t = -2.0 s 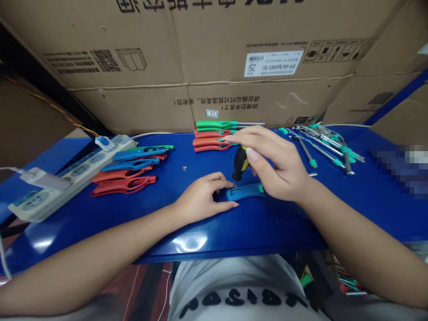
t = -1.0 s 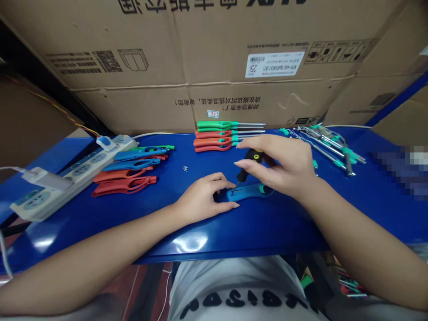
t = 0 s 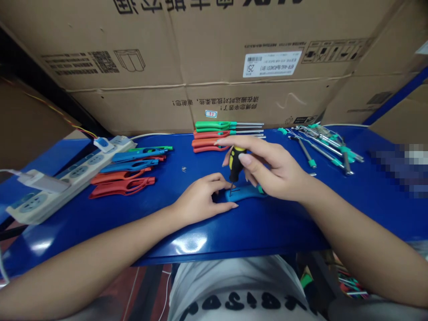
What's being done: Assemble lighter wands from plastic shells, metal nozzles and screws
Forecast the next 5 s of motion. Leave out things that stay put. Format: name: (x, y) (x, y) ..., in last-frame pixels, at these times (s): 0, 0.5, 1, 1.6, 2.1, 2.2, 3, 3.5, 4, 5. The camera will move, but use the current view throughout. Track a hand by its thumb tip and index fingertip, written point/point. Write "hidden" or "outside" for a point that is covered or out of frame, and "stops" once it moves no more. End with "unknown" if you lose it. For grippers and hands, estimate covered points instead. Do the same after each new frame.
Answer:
black and yellow screwdriver: hidden hidden hidden hidden hidden hidden hidden hidden (306, 117) (303, 142)
assembled blue lighter wand: (248, 192) (249, 191) (248, 191) (248, 192) (247, 195) (247, 196) (242, 196) (232, 197) (239, 196) (221, 127)
left hand: (237, 206)/(237, 188) (237, 206)/(237, 188) (236, 206)/(237, 189) (237, 205)/(237, 188) (236, 205)/(234, 191) (236, 204)/(233, 192) (234, 203)/(227, 196) (234, 203)/(231, 192) (215, 207)/(222, 190) (203, 133)/(207, 131)
right hand: (242, 159)/(219, 144) (238, 156)/(228, 149) (232, 170)/(228, 156) (242, 164)/(220, 147) (228, 177)/(224, 163) (229, 179)/(221, 161) (225, 174)/(220, 160) (219, 176)/(215, 157) (287, 123)/(286, 119) (291, 153)/(290, 148)

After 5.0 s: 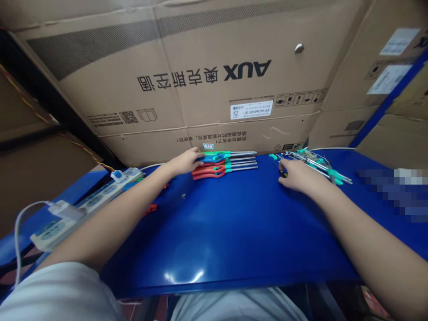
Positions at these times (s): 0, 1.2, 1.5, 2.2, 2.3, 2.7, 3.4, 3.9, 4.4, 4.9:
black and yellow screwdriver: (282, 169) (291, 174) (294, 173) (298, 178) stops
blue plastic shell half: hidden hidden hidden hidden hidden (218, 220) (230, 203) (231, 193) (230, 214) (233, 214)
blue plastic shell half: hidden hidden hidden hidden hidden hidden hidden (231, 202) (225, 195) (229, 194)
left hand: (202, 163)/(206, 160) (167, 182)/(160, 179) (164, 187)/(155, 185) (178, 177)/(179, 175) (194, 184)/(195, 182) (242, 207)/(238, 206) (217, 221)/(222, 204) (217, 213)/(221, 199) (214, 204)/(216, 193) (225, 229)/(225, 212)
right hand: (281, 177)/(281, 172) (293, 182)/(291, 177) (292, 179)/(294, 176) (258, 171)/(257, 170) (246, 183)/(242, 171) (237, 200)/(244, 204) (247, 196)/(244, 189) (250, 177)/(250, 177) (247, 208)/(263, 209) (295, 164)/(300, 168)

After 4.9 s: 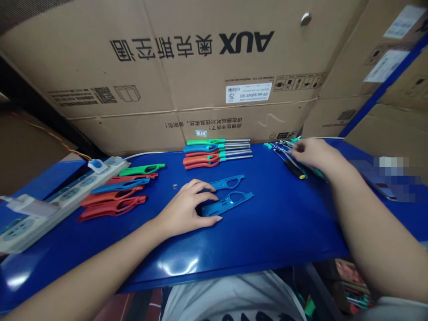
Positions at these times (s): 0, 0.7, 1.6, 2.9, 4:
blue plastic shell half: (227, 203) (228, 204) (212, 203) (210, 205) (209, 209)
metal nozzle with wires and green collar: hidden (305, 158) (253, 177) (245, 200) (244, 200)
left hand: (220, 219)/(220, 202) (214, 212)/(215, 202) (197, 212)/(199, 202) (210, 199)/(214, 194) (207, 204)/(210, 204)
right hand: (289, 153)/(294, 156) (298, 153)/(298, 152) (246, 179)/(248, 178) (244, 204)/(246, 203) (245, 200)/(250, 205)

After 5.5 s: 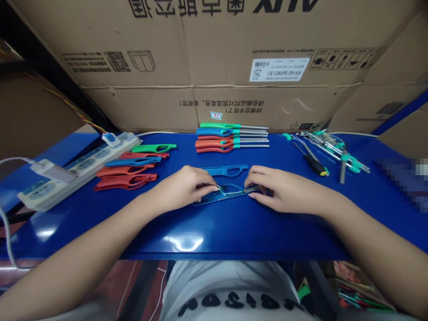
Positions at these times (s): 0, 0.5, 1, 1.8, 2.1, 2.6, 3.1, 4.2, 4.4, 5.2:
blue plastic shell half: (218, 195) (215, 198) (218, 197) (218, 197) (218, 198) (222, 196) (222, 201) (231, 196) (233, 196) (234, 194)
metal nozzle with wires and green collar: (257, 188) (270, 186) (256, 189) stops
left hand: (218, 190)/(219, 192) (219, 189)/(218, 193) (220, 191)/(220, 194) (220, 193)/(220, 196) (218, 194)/(220, 196) (217, 195)/(213, 199) (218, 208)/(225, 199) (226, 206)/(226, 198) (229, 203)/(233, 195) (226, 204)/(232, 199)
right hand: (251, 195)/(247, 191) (231, 201)/(227, 200) (237, 180)/(241, 179) (238, 196)/(239, 199) (236, 198)/(237, 198) (236, 196)/(236, 197) (240, 195)/(242, 197) (241, 189)/(246, 192) stops

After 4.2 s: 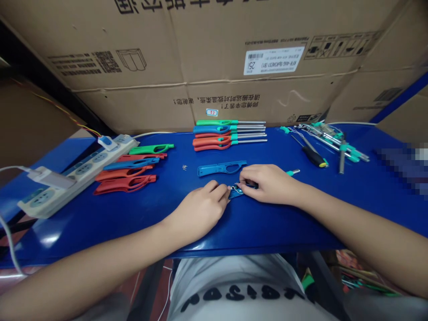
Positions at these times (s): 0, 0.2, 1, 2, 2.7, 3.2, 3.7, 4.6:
metal nozzle with wires and green collar: (258, 184) (258, 183) (257, 184) (260, 183) (264, 181) (270, 180) stops
left hand: (227, 203)/(226, 195) (230, 200)/(233, 191) (227, 201)/(232, 196) (221, 194)/(235, 191) stops
right hand: (241, 185)/(246, 188) (241, 184)/(246, 187) (240, 184)/(247, 188) (249, 186)/(246, 189) (252, 186)/(246, 186) (323, 134)/(318, 130) (285, 138)/(281, 133) (285, 139)/(280, 133)

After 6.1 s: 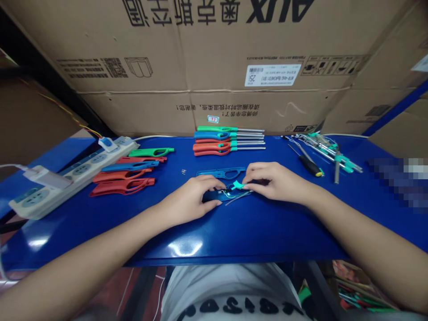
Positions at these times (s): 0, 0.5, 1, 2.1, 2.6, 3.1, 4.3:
small green plastic trigger: (238, 185) (234, 189) stops
left hand: (220, 202)/(228, 190) (219, 204)/(226, 191) (220, 204)/(226, 191) (220, 203)/(230, 188) (222, 202)/(237, 188) (221, 202)/(237, 189) (224, 201)/(233, 183)
right hand: (246, 188)/(243, 190) (244, 190)/(240, 193) (244, 193)/(242, 195) (243, 196)/(244, 200) (268, 158)/(266, 158) (327, 149)/(325, 147) (310, 139)/(309, 136)

